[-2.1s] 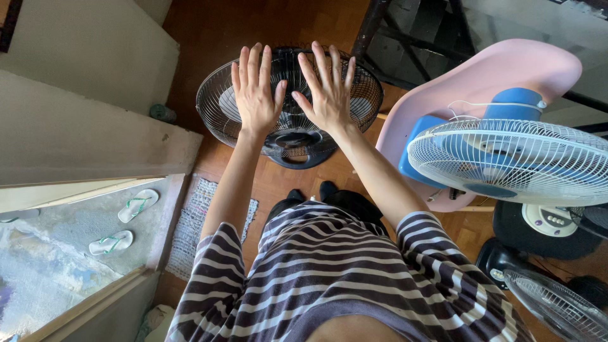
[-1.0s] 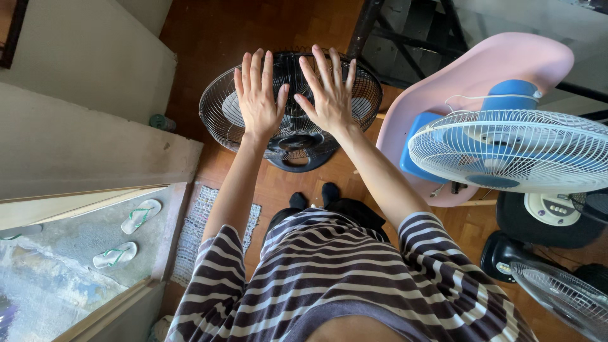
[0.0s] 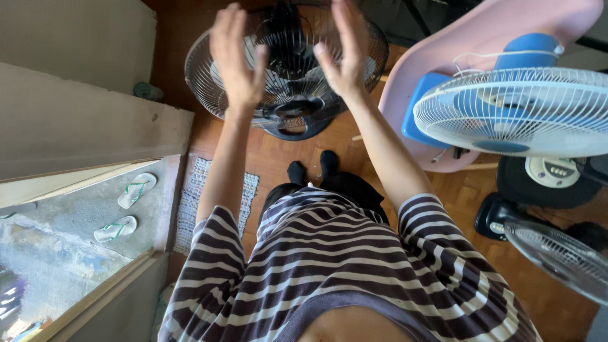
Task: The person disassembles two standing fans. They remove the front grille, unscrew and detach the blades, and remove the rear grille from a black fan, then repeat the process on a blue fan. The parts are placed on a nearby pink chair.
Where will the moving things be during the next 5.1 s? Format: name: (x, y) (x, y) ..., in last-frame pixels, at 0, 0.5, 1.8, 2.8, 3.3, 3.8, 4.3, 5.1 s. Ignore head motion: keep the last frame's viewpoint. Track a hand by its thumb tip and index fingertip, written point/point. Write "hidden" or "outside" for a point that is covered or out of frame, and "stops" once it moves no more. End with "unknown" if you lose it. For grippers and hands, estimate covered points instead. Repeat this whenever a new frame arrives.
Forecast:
black wire front grille: (289, 84) (285, 82) (273, 82) (304, 91) (298, 94) (290, 94) (290, 86) (283, 80)
black standing fan with grey blades: (287, 62) (281, 59) (273, 62) (306, 67) (303, 71) (293, 76) (299, 70) (290, 68)
left hand: (263, 44)/(239, 13) (178, 81)/(174, 71) (284, 40)/(259, 0) (200, 82)/(209, 89) (201, 75)/(195, 90) (211, 109)/(224, 108) (245, 114)/(257, 115) (193, 113)/(205, 115)
right hand: (320, 44)/(338, 8) (392, 41)/(395, 35) (379, 42)/(374, 60) (305, 59)/(317, 16) (304, 57)/(319, 19) (298, 59)/(315, 31) (283, 65)/(299, 26) (355, 67)/(374, 38)

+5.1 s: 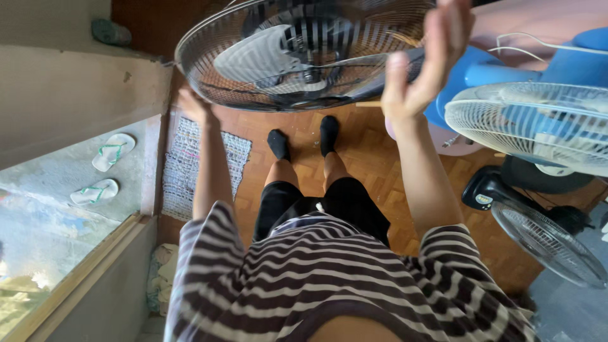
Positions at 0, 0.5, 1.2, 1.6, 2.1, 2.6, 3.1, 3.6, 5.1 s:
black wire front grille: (304, 65) (290, 56) (282, 65) (272, 65) (295, 60) (291, 53) (288, 53) (285, 52) outside
black standing fan with grey blades: (312, 46) (297, 38) (294, 43) (279, 46) (296, 32) (292, 24) (288, 24) (284, 23) outside
left hand: (179, 81)/(193, 82) (305, 32)/outside (299, 45)/outside (187, 76)/(147, 51) (175, 72)/(182, 65) (173, 68)/(188, 63) (169, 72)/(188, 74) (160, 72)/(167, 67) unknown
right hand: (400, 55)/(434, 20) (372, 64)/(365, 67) (349, 72)/(344, 74) (382, 74)/(379, 73) (405, 60)/(398, 51) (393, 56)/(390, 51) (395, 45)/(385, 44) (394, 45)/(383, 44) outside

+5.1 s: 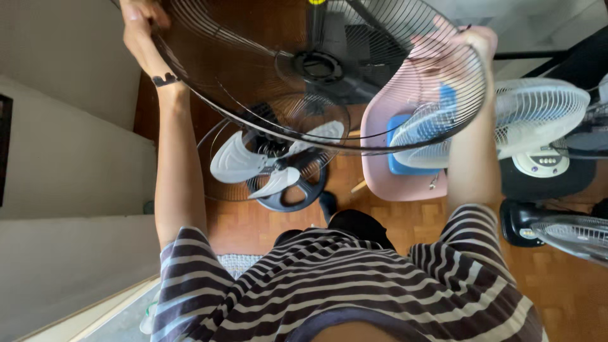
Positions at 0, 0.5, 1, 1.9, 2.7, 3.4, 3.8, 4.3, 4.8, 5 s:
black wire front grille: (318, 65) outside outside (315, 13) hidden hidden hidden hidden hidden hidden
black standing fan with grey blades: (273, 154) (273, 154) (273, 154) (273, 154) (263, 162) (269, 161) (269, 159) (265, 151) (267, 155) (268, 156)
black blade locking cap: (280, 165) (280, 165) (280, 165) (280, 165) (269, 178) (280, 171) (279, 169) (276, 168) (278, 172) (280, 172)
left hand: (127, 9)/(161, 12) (151, 12)/(200, 5) outside (222, 4)/(209, 8) (213, 204)/(195, 195) (223, 184)/(220, 192) (224, 187)/(222, 199) (220, 183)/(218, 194) (224, 188)/(221, 197) (223, 187)/(221, 195)
right hand: (469, 22)/(457, 6) outside outside (422, 5)/(408, 1) (278, 181)/(281, 176) (275, 169)/(286, 170) (285, 162)/(281, 172) (272, 169)/(284, 170) (287, 167)/(283, 174) (286, 170)/(287, 175)

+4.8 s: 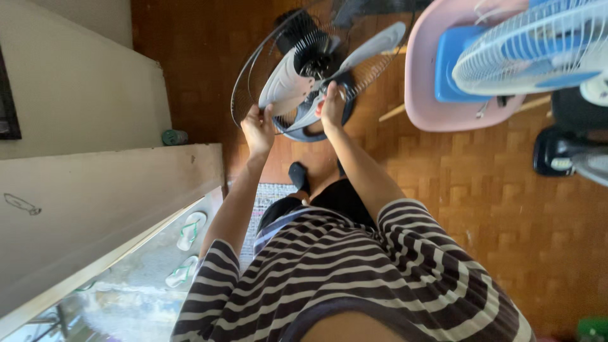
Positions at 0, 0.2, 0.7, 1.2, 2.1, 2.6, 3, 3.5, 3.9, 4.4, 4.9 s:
right hand: (334, 82)/(329, 91) (334, 85)/(332, 92) (328, 84)/(335, 90) (338, 85)/(329, 93) (328, 90)/(339, 89) (326, 89)/(337, 89) (324, 89)/(338, 88) (320, 88)/(337, 85) (317, 89)/(337, 83) (324, 83)/(336, 84) (328, 79)/(334, 88)

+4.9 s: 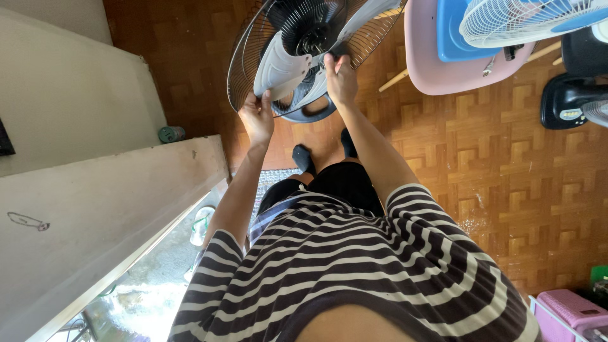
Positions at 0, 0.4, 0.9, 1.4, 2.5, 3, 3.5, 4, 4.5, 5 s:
black standing fan with grey blades: (311, 45) (310, 44) (311, 45) (311, 46) (315, 46) (322, 43) (323, 52) stops
left hand: (267, 91)/(265, 97) (267, 90)/(266, 97) (268, 90)/(266, 97) (269, 91)/(267, 99) (272, 90)/(269, 96) (276, 87)/(274, 86) stops
right hand: (328, 54)/(335, 62) (321, 66)/(339, 56) (319, 62)/(338, 55) (321, 62)/(337, 56) (333, 55)/(335, 64) (330, 58)/(348, 55) (336, 67)/(341, 66) (330, 59)/(339, 56) (329, 60)/(333, 63) (342, 54)/(345, 61)

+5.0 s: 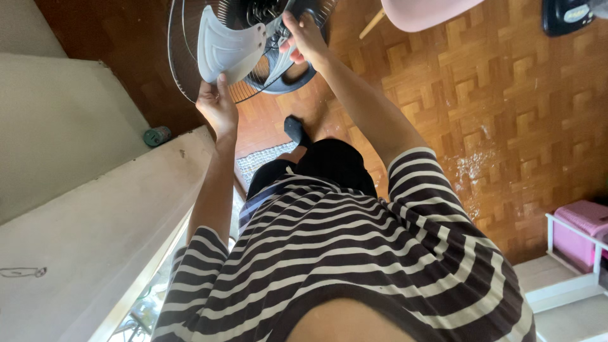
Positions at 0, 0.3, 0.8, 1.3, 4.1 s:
black standing fan with grey blades: (259, 19) (257, 21) (254, 23) (247, 24) (213, 97)
black blade locking cap: (290, 28) (287, 34) (284, 34) (278, 39) outside
left hand: (222, 75)/(220, 73) (220, 79)/(218, 76) (213, 82)/(214, 88) (203, 80)/(205, 83) outside
right hand: (287, 14)/(297, 19) (288, 20)/(296, 20) (277, 31)/(286, 29) (266, 38)/(277, 39) unknown

